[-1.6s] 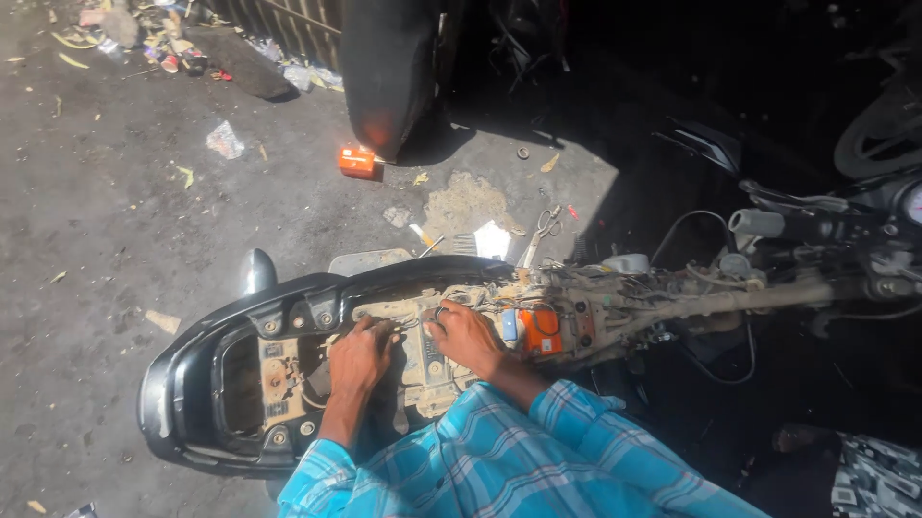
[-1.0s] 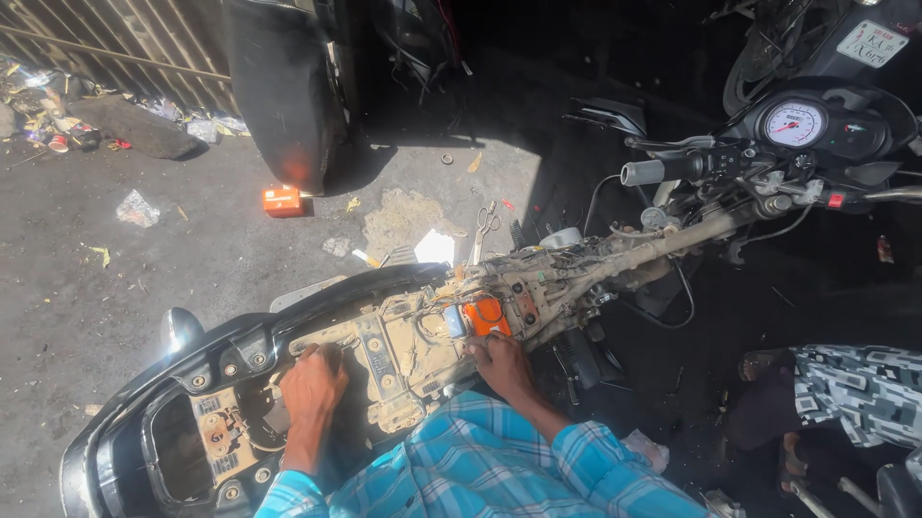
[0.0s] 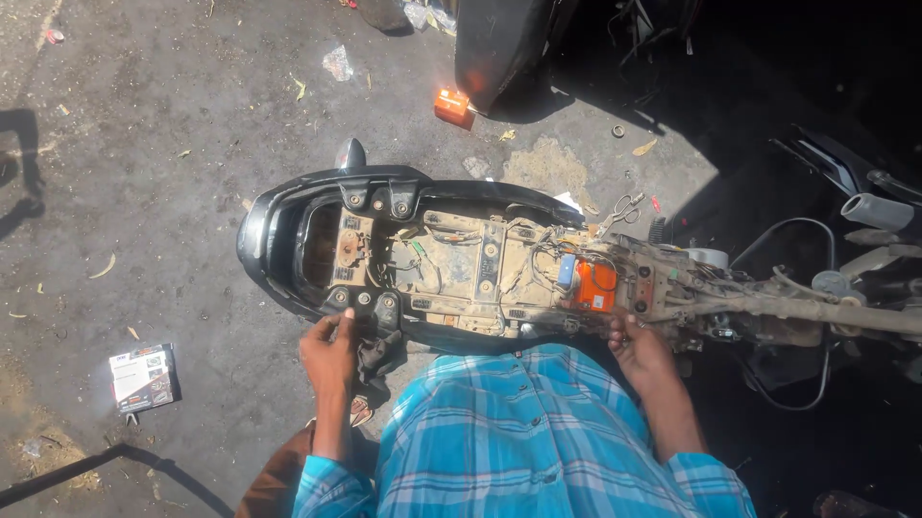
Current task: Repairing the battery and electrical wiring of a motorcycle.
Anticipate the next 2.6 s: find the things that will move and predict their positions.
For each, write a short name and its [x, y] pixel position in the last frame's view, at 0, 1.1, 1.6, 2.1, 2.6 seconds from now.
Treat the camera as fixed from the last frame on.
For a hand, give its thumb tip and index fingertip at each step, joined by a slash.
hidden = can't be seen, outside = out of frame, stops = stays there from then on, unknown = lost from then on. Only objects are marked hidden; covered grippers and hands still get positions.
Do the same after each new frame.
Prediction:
dark grey rag: [375, 360] [432, 497] [421, 498] hidden hidden
small metal wire cutter: hidden [702, 374] [718, 383] [713, 379] hidden
left hand: [349, 313]/[345, 319] [435, 500]/[426, 507] [421, 481]/[411, 488] [423, 491]/[412, 498] [416, 499]/[407, 505]
right hand: [628, 315]/[615, 310] [716, 353]/[705, 360] [729, 363]/[725, 387] [726, 358]/[715, 384] [683, 357]/[682, 382]

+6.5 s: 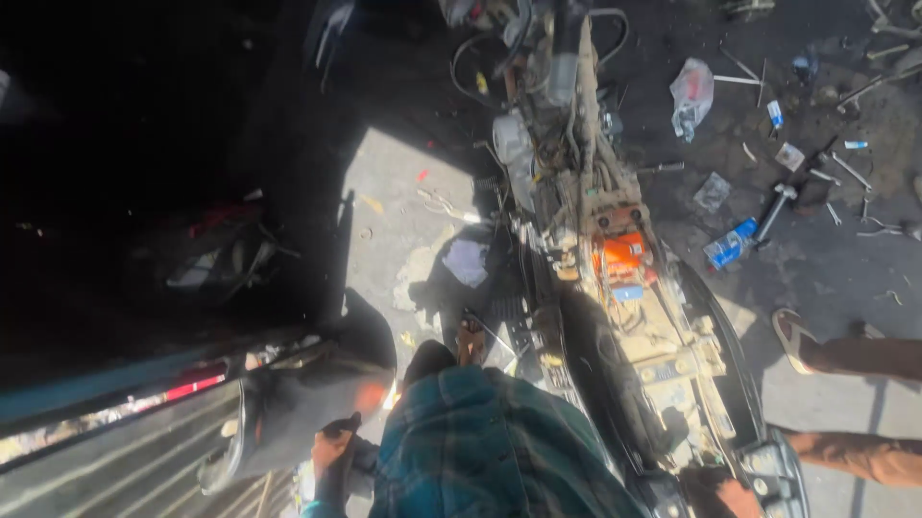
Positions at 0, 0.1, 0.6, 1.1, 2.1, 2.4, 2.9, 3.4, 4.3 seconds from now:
dark grey rag: [360, 460] [353, 416] [323, 268] [292, 121] [284, 199] [341, 151] [530, 48] [519, 28] [505, 48]
left hand: [355, 421]/[352, 413] [346, 387]/[339, 381] [327, 208]/[332, 208] [323, 81]/[313, 92] [321, 178]/[301, 179] [394, 111]/[382, 110] [614, 57]/[631, 23] [579, 81]/[611, 57] [565, 92]/[575, 66]
right hand: [697, 491]/[708, 492] [672, 425]/[685, 430] [577, 402]/[577, 405] [463, 356]/[470, 351] [528, 368]/[538, 356] [520, 409]/[507, 390] [419, 440]/[425, 429] [345, 314]/[341, 310] [223, 147]/[228, 140]

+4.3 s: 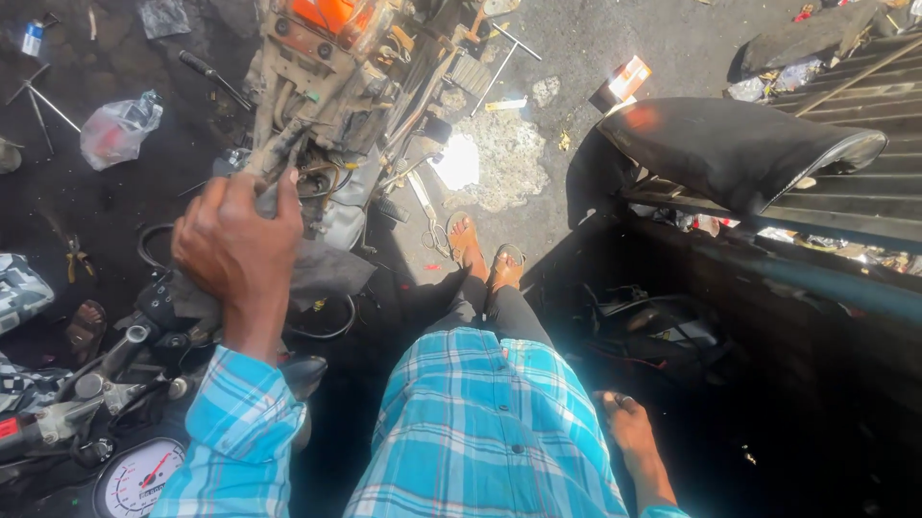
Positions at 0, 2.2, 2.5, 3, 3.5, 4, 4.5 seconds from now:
dark grey rag: [320, 273] [334, 249] [349, 276] [386, 287] [505, 201] [491, 152] [489, 197]
small metal wire cutter: hidden [555, 280] [573, 285] [518, 185] [487, 113] [505, 22] [500, 51]
left hand: [291, 176]/[256, 192] [330, 195]/[296, 195] [344, 191]/[297, 194] [347, 182]/[339, 183] [479, 122]/[477, 122] [497, 44]/[496, 52] [490, 74]/[507, 76]
right hand: [605, 398]/[595, 400] [549, 279]/[548, 286] [572, 287]/[570, 291] [517, 202]/[527, 198] [490, 136]/[497, 127] [519, 32]/[527, 46] [512, 49]/[524, 66]

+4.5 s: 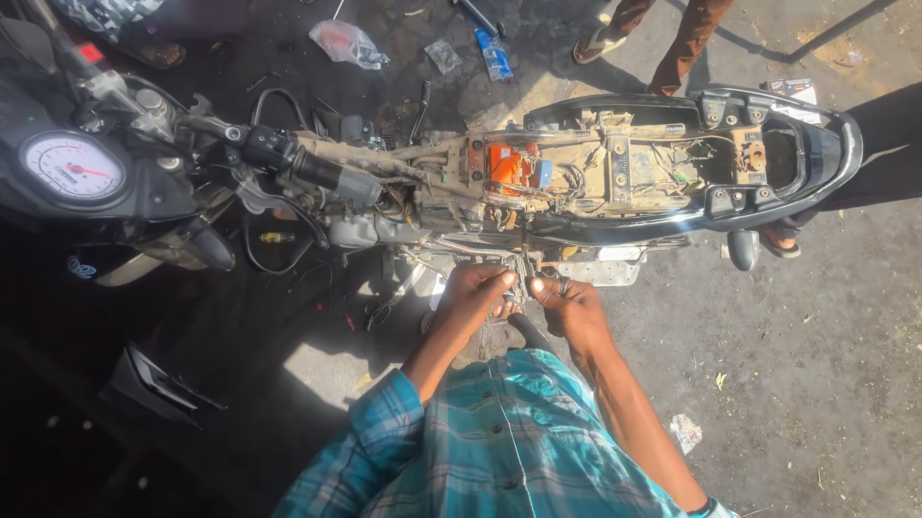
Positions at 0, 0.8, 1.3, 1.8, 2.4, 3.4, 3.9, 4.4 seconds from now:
dark grey rag: [439, 319] [483, 284] [562, 235] [575, 204] [575, 205] [568, 204] stops
small metal wire cutter: [530, 278] [569, 206] [581, 161] [569, 159] [559, 155] [548, 170] stops
left hand: [515, 278]/[520, 290] [525, 232]/[524, 235] [547, 197]/[537, 208] [543, 178]/[520, 181] [551, 178]/[548, 174] [549, 169]/[542, 179] stops
right hand: [535, 284]/[530, 297] [571, 216]/[581, 219] [588, 165]/[591, 163] [567, 159]/[572, 151] [549, 154]/[559, 151] [552, 170]/[547, 172] stops

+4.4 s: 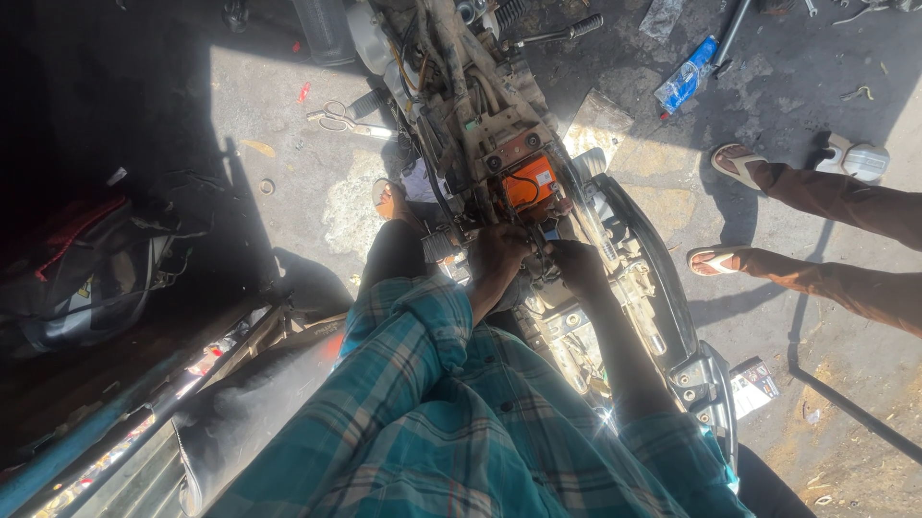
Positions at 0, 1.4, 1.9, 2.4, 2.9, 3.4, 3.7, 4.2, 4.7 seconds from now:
left hand: [533, 249]/[527, 240] [531, 239]/[524, 232] [532, 232]/[530, 232] [529, 229]/[526, 232] [526, 232]/[526, 236] [522, 234]/[528, 236] [543, 234]/[533, 241] [538, 239]/[533, 235] [535, 226]/[528, 234]
right hand: [547, 249]/[546, 247] [542, 248]/[542, 243] [543, 245]/[545, 239] [538, 248]/[541, 240] [538, 248]/[542, 237] [534, 247]/[536, 239] [524, 249]/[534, 239] stops

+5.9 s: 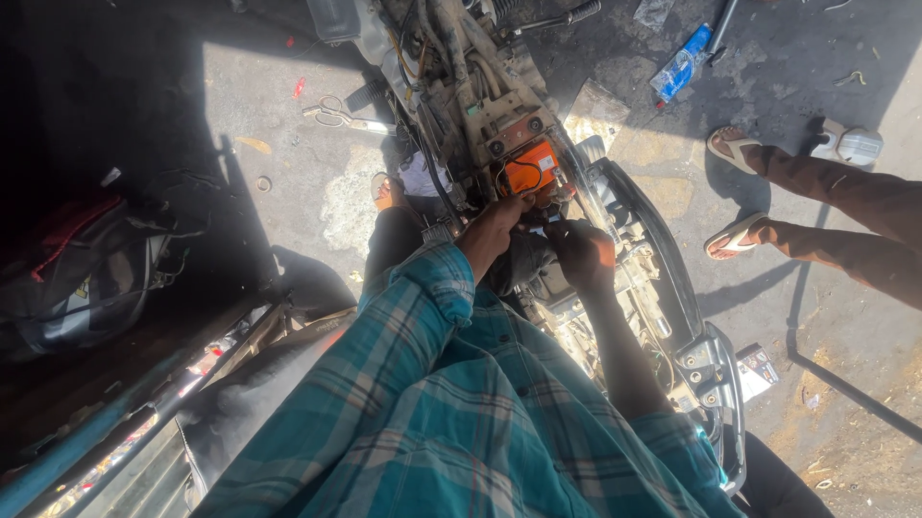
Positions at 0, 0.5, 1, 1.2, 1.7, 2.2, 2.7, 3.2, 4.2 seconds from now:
dark grey rag: [527, 256] [531, 256] [529, 256] [527, 260] [516, 265] [514, 266] [502, 260] [506, 261] [513, 269]
small metal wire cutter: [542, 227] [547, 227] [550, 228] [556, 228] [541, 231] [534, 231] [524, 232] [527, 230] [532, 233]
left hand: [530, 202]/[539, 206] [530, 205]/[540, 210] [533, 202]/[533, 217] [548, 202]/[546, 205] [542, 222]/[539, 218] [532, 221]/[526, 218] [520, 201]/[519, 213] [517, 200]/[512, 221] [537, 225]/[528, 223]
right hand: [550, 231]/[554, 226] [556, 229]/[564, 223] [559, 231]/[568, 225] [564, 236]/[570, 244] [537, 235]/[540, 227] [526, 237]/[529, 239] [522, 238]/[527, 235] stops

